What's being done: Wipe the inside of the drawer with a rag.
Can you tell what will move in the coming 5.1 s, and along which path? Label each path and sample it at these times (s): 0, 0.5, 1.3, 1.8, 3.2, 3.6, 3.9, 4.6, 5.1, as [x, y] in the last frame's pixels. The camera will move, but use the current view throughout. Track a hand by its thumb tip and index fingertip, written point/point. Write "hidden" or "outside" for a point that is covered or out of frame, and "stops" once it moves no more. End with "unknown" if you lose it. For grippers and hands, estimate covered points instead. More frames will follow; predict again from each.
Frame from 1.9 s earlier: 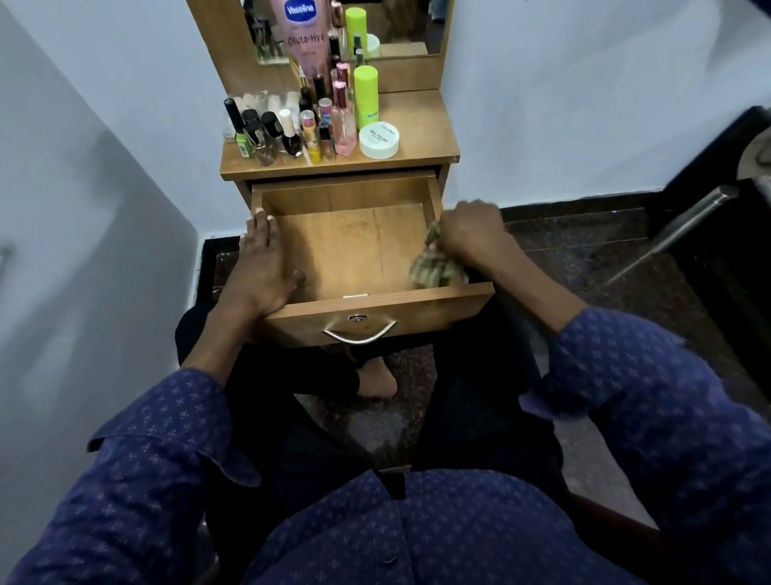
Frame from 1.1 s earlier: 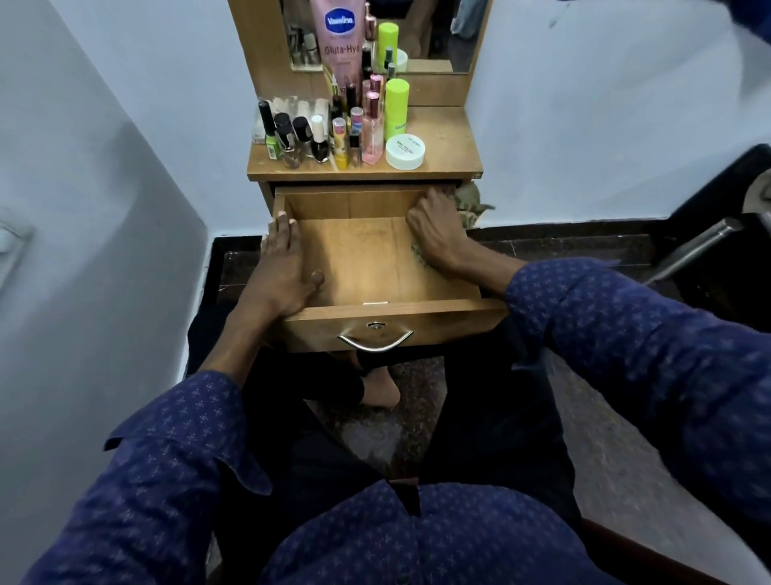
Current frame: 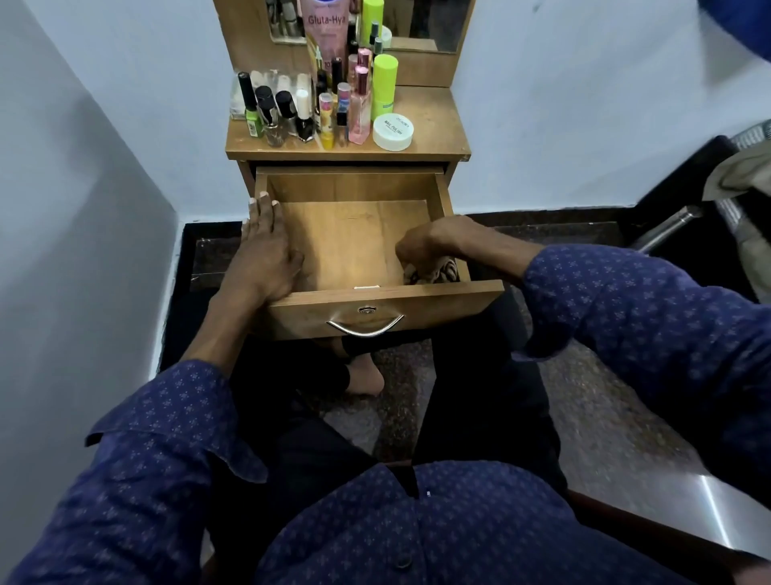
green checked rag: [434, 273] [388, 259] [378, 268] [322, 277] [435, 274] [429, 244] [427, 248] [420, 259] [415, 267]
left hand: [295, 250]/[271, 200] [297, 249]/[273, 202] [296, 250]/[272, 201] [292, 250]/[272, 201] [359, 247]/[338, 205] [358, 247]/[337, 204] stops
right hand: [423, 274]/[425, 269] [397, 262]/[375, 249] [385, 269]/[373, 264] [326, 267]/[315, 259] [432, 268]/[446, 269] [418, 218]/[429, 213] [415, 254]/[418, 248] [434, 260]/[430, 259] [419, 260]/[414, 267]

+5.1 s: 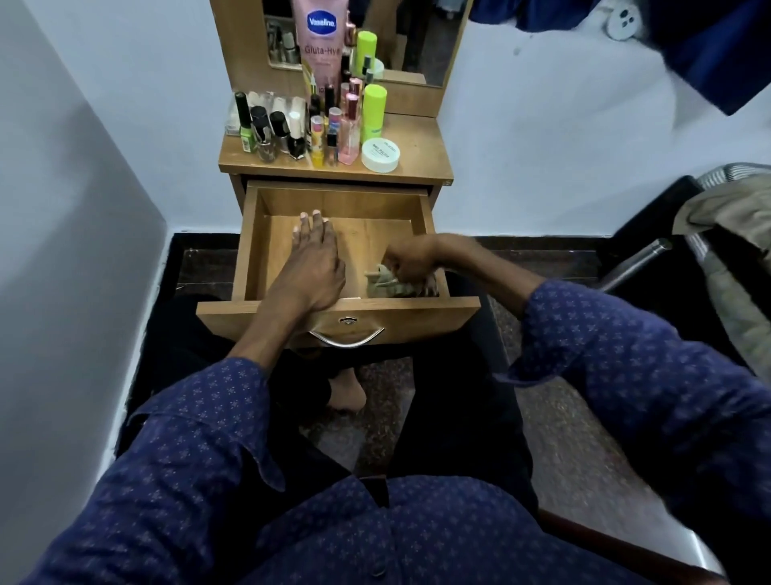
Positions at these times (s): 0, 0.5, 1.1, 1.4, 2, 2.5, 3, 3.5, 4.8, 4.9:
green checked rag: [398, 282] [381, 291] [390, 289] [311, 293] [338, 272] [300, 290] [287, 253] [287, 230] hidden hidden
left hand: [338, 258]/[323, 218] [330, 254]/[318, 213] [295, 250]/[279, 214] [273, 247]/[258, 214] [273, 245]/[259, 213] [267, 253]/[259, 215] [268, 255]/[259, 212] [270, 259]/[259, 211] stops
right hand: [401, 276]/[396, 282] [397, 286]/[403, 291] [411, 283]/[422, 287] [322, 287]/[317, 298] [333, 252]/[321, 246] [297, 298]/[303, 287] [294, 261]/[300, 271] [315, 234]/[306, 234] [293, 242]/[290, 244] [280, 228]/[279, 233]

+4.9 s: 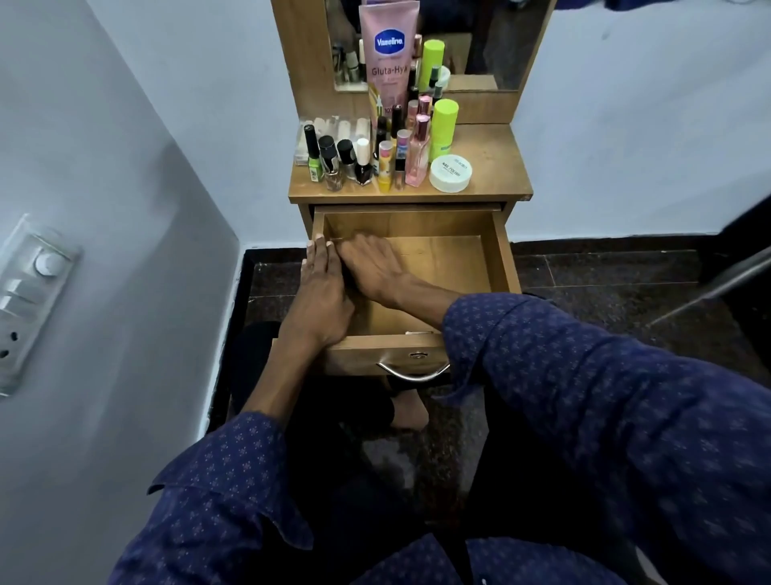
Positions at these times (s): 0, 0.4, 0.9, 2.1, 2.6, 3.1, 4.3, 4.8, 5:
green checked rag: hidden [352, 249] [440, 294] [419, 261] [441, 258] [452, 318] hidden hidden hidden
right hand: [346, 256]/[345, 260] [374, 243]/[370, 241] [438, 282]/[431, 278] [431, 255]/[433, 249] [446, 249]/[451, 255] [456, 318]/[465, 314] [334, 254]/[335, 247] [456, 251]/[467, 252] [455, 282]/[466, 278]

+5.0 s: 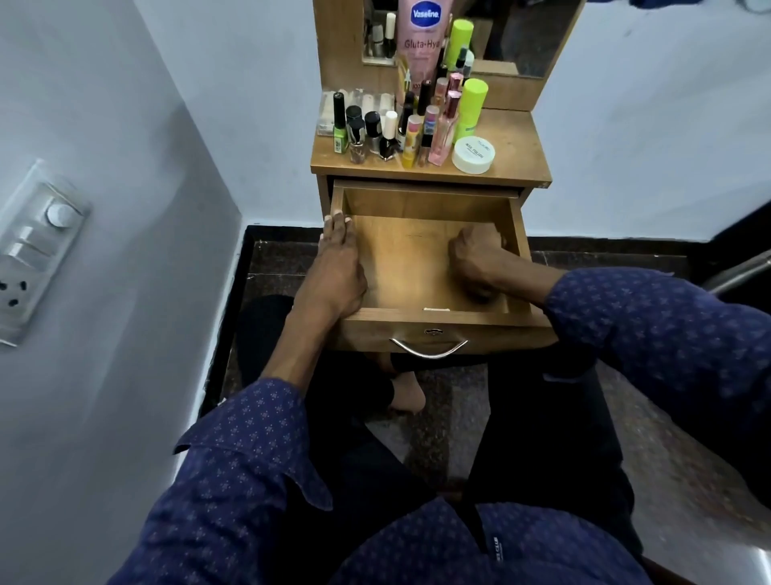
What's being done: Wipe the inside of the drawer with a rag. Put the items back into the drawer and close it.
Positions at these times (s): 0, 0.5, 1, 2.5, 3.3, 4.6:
green checked rag: hidden [390, 297] [370, 235] [508, 111] [513, 117] [513, 117]
pink Vaseline lotion tube: [423, 40] [423, 40] [423, 40] [429, 37] outside [481, 265]
left hand: [346, 267]/[340, 216] [345, 263]/[343, 216] [340, 258]/[343, 214] [440, 38]/[412, 7] outside [468, 262]/[475, 260]
right hand: [467, 265]/[479, 261] [384, 290]/[394, 290] [385, 243]/[383, 250] [535, 87]/[513, 69] [522, 8]/outside [471, 277]/[492, 256]

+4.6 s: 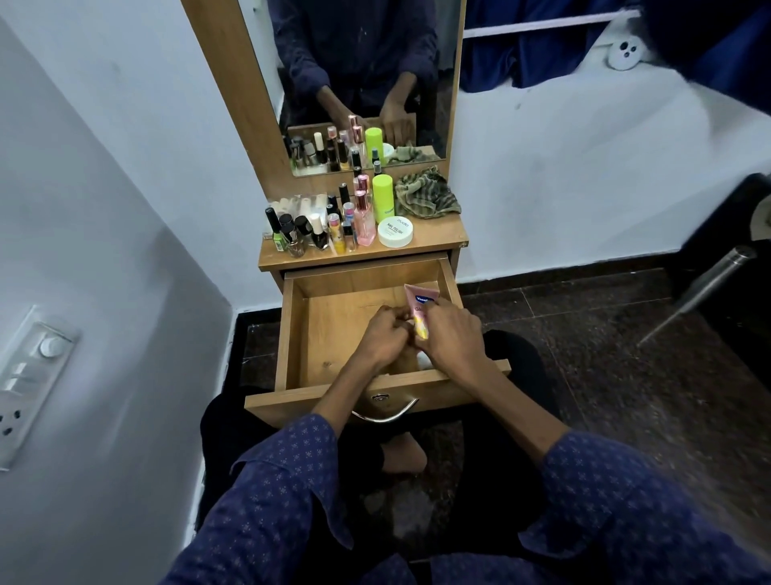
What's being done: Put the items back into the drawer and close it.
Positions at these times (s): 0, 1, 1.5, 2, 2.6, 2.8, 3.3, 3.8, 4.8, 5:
pink Vaseline lotion tube: [422, 323] [424, 313] [420, 307] [413, 325] stops
clear plastic box of lipsticks: [299, 207] [299, 207] [299, 207] [299, 207] [273, 213] [275, 222] [262, 221] [215, 246] [334, 297] [345, 300]
left hand: [408, 323]/[418, 319] [410, 335]/[420, 311] [402, 322]/[415, 302] [300, 223]/[308, 214] [245, 217]/[249, 239] [255, 214]/[262, 242] [242, 232]/[239, 240] [193, 285]/[201, 287] [288, 320]/[295, 318] [305, 313]/[299, 304]
right hand: [411, 337]/[428, 314] [420, 332]/[421, 307] [415, 317]/[413, 294] [333, 210]/[326, 197] [248, 186]/[297, 216] [241, 189]/[289, 220] [233, 185]/[276, 214] [222, 230]/[218, 237] [359, 297]/[360, 306] [368, 298]/[371, 305]

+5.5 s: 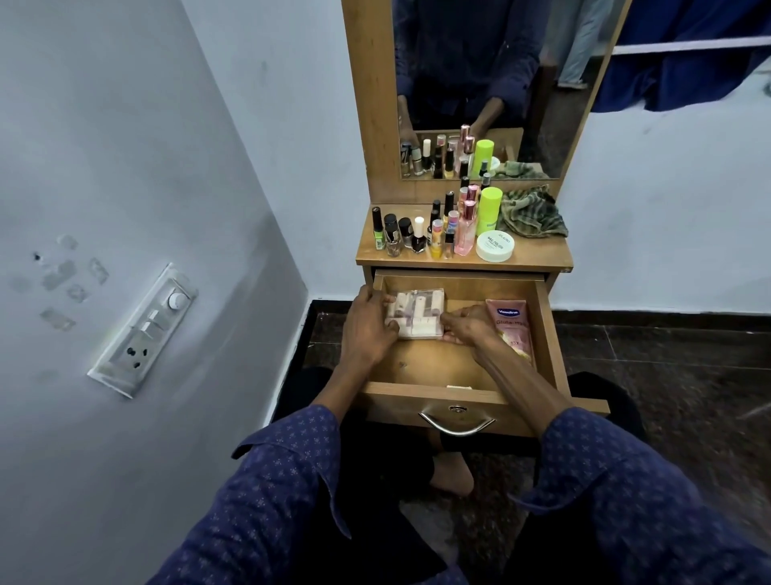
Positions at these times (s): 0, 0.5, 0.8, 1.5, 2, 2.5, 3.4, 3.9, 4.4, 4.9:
green nail polish with tall black cap: [378, 229] [378, 229] [378, 229] [376, 230] [367, 246] [392, 305] [383, 340] [383, 345] [381, 338] [381, 338]
glitter nail polish with black cap: [393, 240] [393, 240] [393, 240] [393, 240] [392, 238] [419, 301] [468, 337] stops
left hand: [393, 324]/[388, 302] [393, 326]/[391, 304] [373, 272]/[374, 267] [376, 210]/[372, 209] [357, 231]/[360, 231] [388, 289]/[386, 288] [385, 339]/[383, 328] [400, 333]/[390, 318] [422, 209]/[415, 214] [434, 200]/[431, 194]
right hand: [437, 317]/[443, 323] [438, 322]/[438, 323] [434, 304]/[433, 313] [408, 230]/[405, 217] [390, 237]/[391, 221] [417, 301]/[424, 287] [466, 338]/[474, 329] [454, 307]/[473, 305] [469, 194]/[476, 195] [449, 189]/[451, 176]

